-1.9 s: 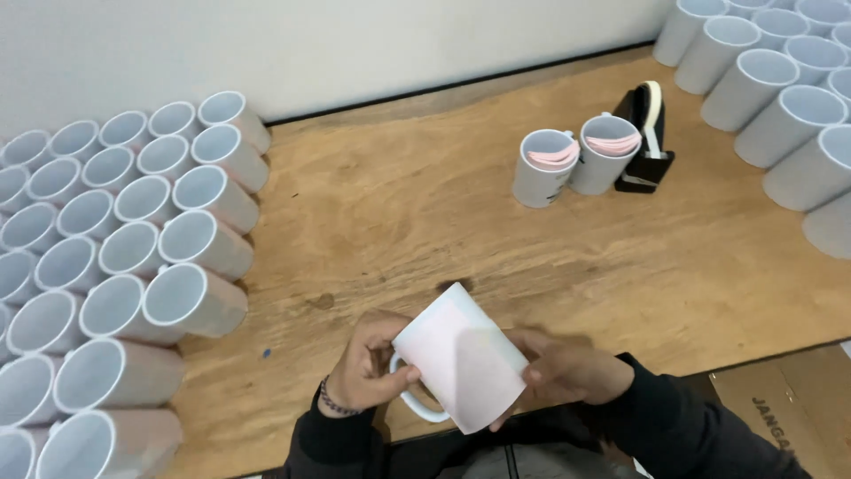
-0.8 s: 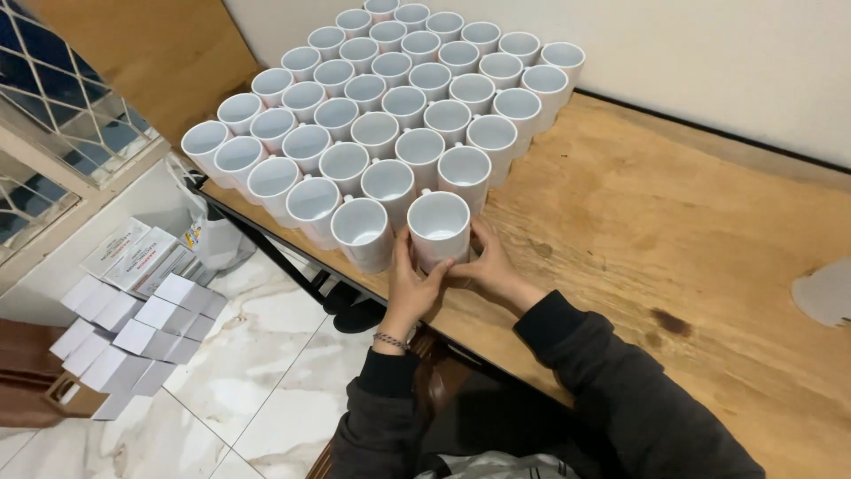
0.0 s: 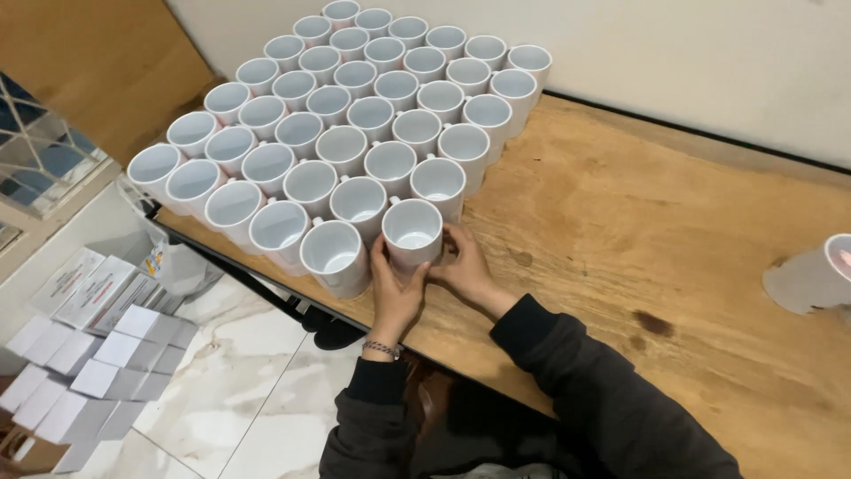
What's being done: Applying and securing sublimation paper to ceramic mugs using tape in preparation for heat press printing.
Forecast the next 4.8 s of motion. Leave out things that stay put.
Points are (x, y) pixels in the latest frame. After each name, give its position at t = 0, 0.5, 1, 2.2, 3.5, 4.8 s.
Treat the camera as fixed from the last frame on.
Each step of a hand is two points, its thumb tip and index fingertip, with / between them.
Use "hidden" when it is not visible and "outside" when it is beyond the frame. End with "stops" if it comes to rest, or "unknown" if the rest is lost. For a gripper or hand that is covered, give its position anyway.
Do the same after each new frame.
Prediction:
white ceramic mug: outside outside outside outside (738, 308) (744, 315)
left hand: (428, 265)/(380, 234) (436, 263)/(399, 238) (514, 310)/(481, 283) outside (682, 271)/(702, 278) (691, 284)/(717, 300)
right hand: (418, 276)/(435, 227) (442, 271)/(456, 237) (532, 302)/(532, 262) outside outside outside

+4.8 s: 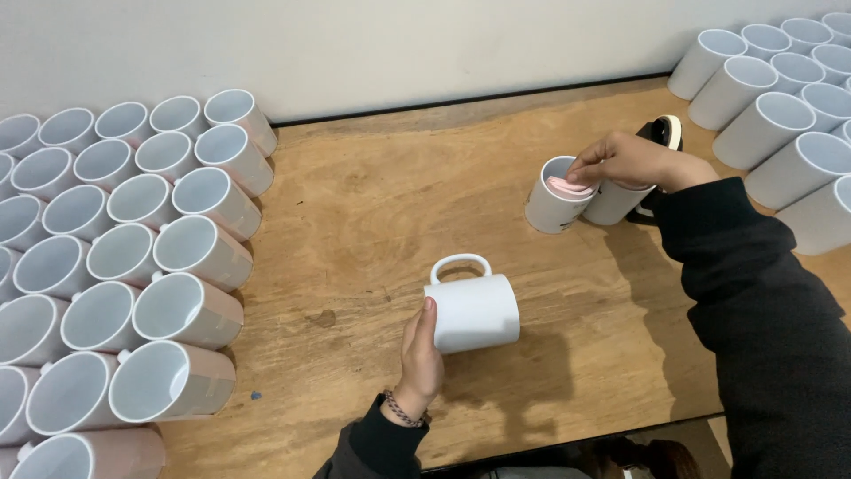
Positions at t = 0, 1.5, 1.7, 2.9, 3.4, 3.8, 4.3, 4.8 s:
white ceramic mug: (472, 313) (489, 364) (482, 333) (501, 283) (502, 282) (499, 279) (502, 275) (513, 275)
pink sublimation paper sheet: (569, 185) (507, 361) (495, 334) (492, 347) (490, 357) (488, 354) stops
left hand: (426, 301)/(465, 291) (483, 343)/(498, 334) (467, 348)/(485, 336) (466, 344)/(480, 327) (451, 348)/(458, 366) (454, 336)/(471, 352) (446, 337)/(450, 369) (442, 330)/(454, 359)
right hand: (575, 178)/(566, 181) (457, 352)/(454, 349) (467, 320)/(448, 283) (516, 374)/(536, 331) (516, 380)/(532, 336) (512, 381)/(528, 339) (511, 385)/(531, 326) (507, 385)/(527, 321)

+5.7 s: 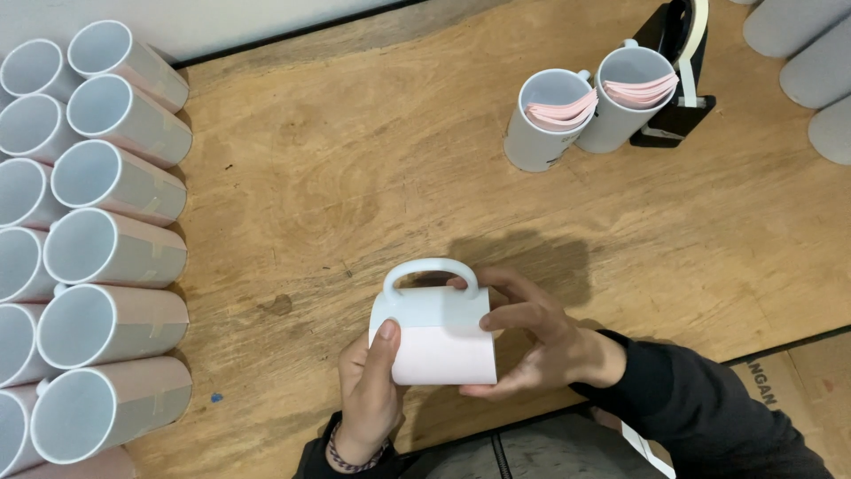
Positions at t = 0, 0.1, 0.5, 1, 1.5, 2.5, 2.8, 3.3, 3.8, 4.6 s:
white ceramic mug: (432, 334) (433, 333) (432, 328) (436, 336) (443, 341) (452, 349) (454, 353) (449, 352) (444, 352) (458, 358)
pink sublimation paper sheet: (441, 357) (442, 356) (443, 352) (446, 365) (452, 369) (461, 372) (458, 379) (452, 379) (443, 380) (457, 390)
small piece of tape: hidden hidden hidden hidden (697, 108) (521, 367) (475, 351) (462, 349) hidden hidden
left hand: (389, 326)/(418, 346) (390, 328)/(415, 353) (391, 324)/(410, 351) (391, 334)/(419, 330) (399, 340)/(416, 373) (419, 365)/(420, 396) (426, 370)/(441, 379) (421, 373)/(435, 386) (419, 382)/(428, 396) (428, 387)/(436, 406)
right hand: (467, 394)/(484, 327) (467, 393)/(484, 328) (538, 412)/(514, 277) (720, 71)/(701, 94) (707, 99)/(711, 104) (526, 360)/(515, 362) (479, 361)/(474, 357) (458, 354)/(495, 326) (451, 375)/(454, 355) (456, 400)/(454, 363)

